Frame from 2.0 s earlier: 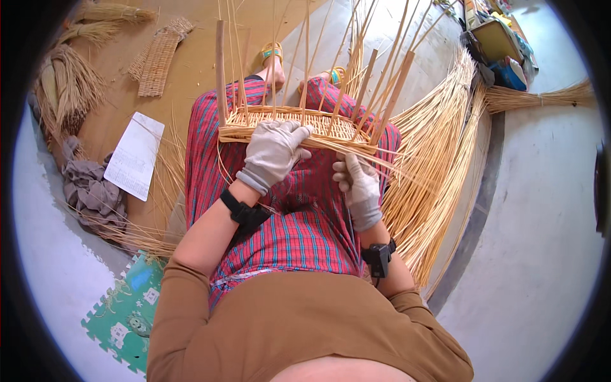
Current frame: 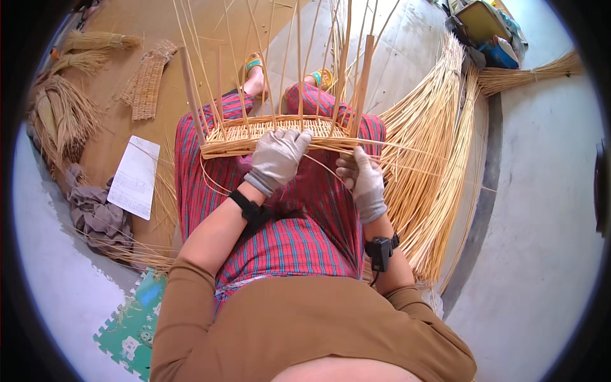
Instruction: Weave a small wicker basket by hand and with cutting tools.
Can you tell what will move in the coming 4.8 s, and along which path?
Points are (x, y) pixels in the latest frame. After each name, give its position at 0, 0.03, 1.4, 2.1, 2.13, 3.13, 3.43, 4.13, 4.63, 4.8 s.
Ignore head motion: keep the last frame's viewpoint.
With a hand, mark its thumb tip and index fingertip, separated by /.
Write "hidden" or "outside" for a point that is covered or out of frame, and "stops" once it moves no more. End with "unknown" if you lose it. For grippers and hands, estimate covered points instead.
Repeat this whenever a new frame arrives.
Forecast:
small wicker basket with upright stakes: (280, 135) (279, 134) (275, 139) (273, 139) (274, 138) (278, 140) (278, 138) (274, 137) (267, 134) (268, 142)
left hand: (295, 152)/(306, 134) (294, 152)/(305, 135) (309, 143)/(329, 107) (315, 151)/(325, 117) (314, 152)/(324, 117) (319, 164)/(325, 149) (347, 139)/(343, 123) (335, 154)/(335, 132) (338, 144)/(323, 129) (332, 160)/(317, 137)
right hand: (359, 149)/(343, 158) (358, 151)/(343, 160) (338, 134)/(340, 125) (334, 81)/(333, 49) (333, 81)/(332, 47) (340, 172)/(353, 156) (342, 169)/(350, 154) (347, 147)/(358, 107) (342, 156)/(365, 117) (330, 153)/(345, 112)

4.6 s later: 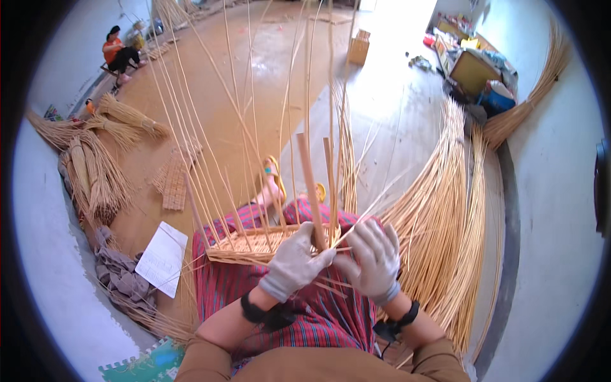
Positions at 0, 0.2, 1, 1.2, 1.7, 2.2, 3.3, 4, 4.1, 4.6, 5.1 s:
small wicker basket with upright stakes: (271, 244) (270, 252) (280, 235) (276, 234) (285, 236) (287, 239) (282, 238) (292, 236) (291, 236) (289, 239) (286, 239)
left hand: (332, 251)/(320, 237) (320, 268)/(309, 249) (261, 247)/(260, 235) (267, 248)/(268, 239) (266, 249)/(271, 242) (269, 248)/(274, 244) (267, 250)/(272, 243) (271, 246)/(273, 242) (269, 246)/(271, 242) (268, 245)/(271, 239) (267, 246)/(265, 237)
right hand: (338, 260)/(350, 227) (327, 258)/(333, 224) (286, 260)/(283, 228) (264, 249)/(260, 214) (276, 179)/(265, 159) (303, 266)/(307, 259) (305, 265)/(304, 255) (262, 202)/(240, 175) (264, 208)/(238, 181) (236, 224)/(201, 186) (251, 225)/(229, 184)

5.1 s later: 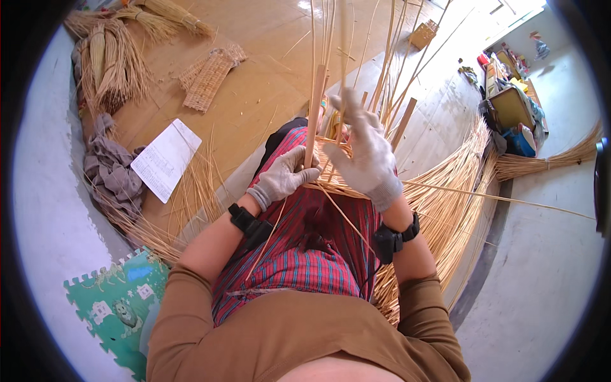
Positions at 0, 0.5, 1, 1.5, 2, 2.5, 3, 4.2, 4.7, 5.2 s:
small wicker basket with upright stakes: (340, 170) (339, 167) (338, 166) (341, 168) (335, 165) (332, 165) (324, 165) (327, 154) stops
left hand: (319, 171)/(317, 162) (321, 171)/(316, 166) (316, 177)/(315, 168) (328, 175)/(313, 167) (328, 166)/(304, 167) (325, 168)/(306, 139) (330, 185)/(345, 162) (336, 181)/(339, 156) (353, 170)/(354, 164) (346, 181)/(341, 173)
right hand: (336, 142)/(341, 94) (325, 190)/(344, 160) (332, 209)/(335, 188) (361, 131)/(368, 100) (349, 168)/(357, 151) (372, 208)/(379, 194) (364, 131)/(370, 91) (354, 187)/(362, 177) (351, 188)/(357, 180) (347, 158)/(347, 122)

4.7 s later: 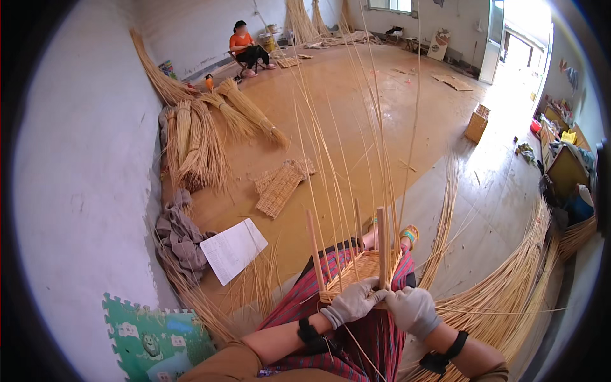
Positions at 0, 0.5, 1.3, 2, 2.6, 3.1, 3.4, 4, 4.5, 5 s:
small wicker basket with upright stakes: (362, 277) (362, 273) (387, 303) (376, 295) stops
left hand: (386, 292)/(388, 286) (380, 300)/(377, 293) (347, 294)/(343, 289) (335, 284)/(333, 275) (336, 283)/(334, 275) (338, 282)/(333, 275) (340, 287)/(332, 278) (336, 290)/(334, 277) (345, 294)/(329, 278) (361, 309)/(373, 285)
right hand: (383, 307)/(392, 299) (383, 280)/(384, 247) (398, 323)/(407, 307) (358, 310)/(361, 300) (362, 295)/(373, 283) (376, 311)/(380, 300) (375, 285)/(384, 273) (401, 315)/(404, 303) (401, 298)/(408, 289) (406, 280)/(409, 274)

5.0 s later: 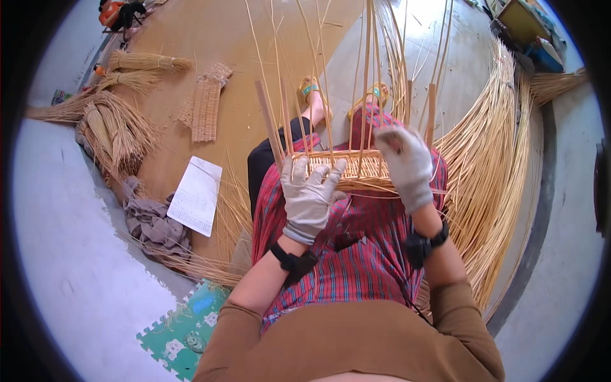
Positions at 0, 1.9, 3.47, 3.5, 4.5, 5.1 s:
red-handled pruning shears: hidden hidden hidden hidden (442, 212) (426, 201)
left hand: (343, 193)/(343, 161) (355, 188)/(358, 172) (361, 235)/(375, 197) (366, 242)/(379, 207) (417, 205)/(426, 200) (418, 217)/(431, 207)
right hand: (379, 142)/(380, 133) (350, 141)/(352, 151) (390, 288)/(402, 286) (391, 288)/(401, 287) (428, 230)/(449, 211) (416, 220)/(443, 200)

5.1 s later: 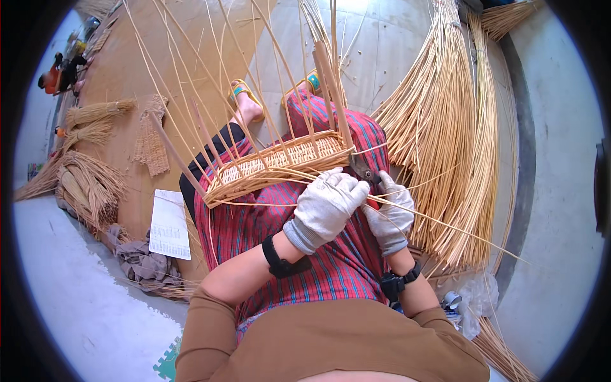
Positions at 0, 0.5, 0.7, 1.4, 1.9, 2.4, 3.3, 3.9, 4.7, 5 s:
small wicker basket with upright stakes: (281, 166) (281, 166) (281, 166) (281, 166) (281, 166) (281, 166) (281, 166) (281, 166) (265, 165) (272, 185)
red-handled pruning shears: (369, 178) (345, 183) (340, 177) (299, 182) (294, 186) (295, 188) (257, 198) (395, 151) (397, 161) (403, 157)
bunch of thin reed offcuts: (368, 197) (349, 229) (340, 244) (310, 259) (315, 245) (306, 255) (253, 269) (180, 287) hidden hidden
right hand: (365, 201)/(388, 172) (352, 199)/(360, 162) (343, 199)/(349, 163) (317, 192)/(307, 163) (315, 192)/(307, 167) (313, 195)/(310, 173) (274, 210)/(255, 187) (381, 161)/(374, 150) (392, 163)/(375, 155) (389, 162)/(382, 150)

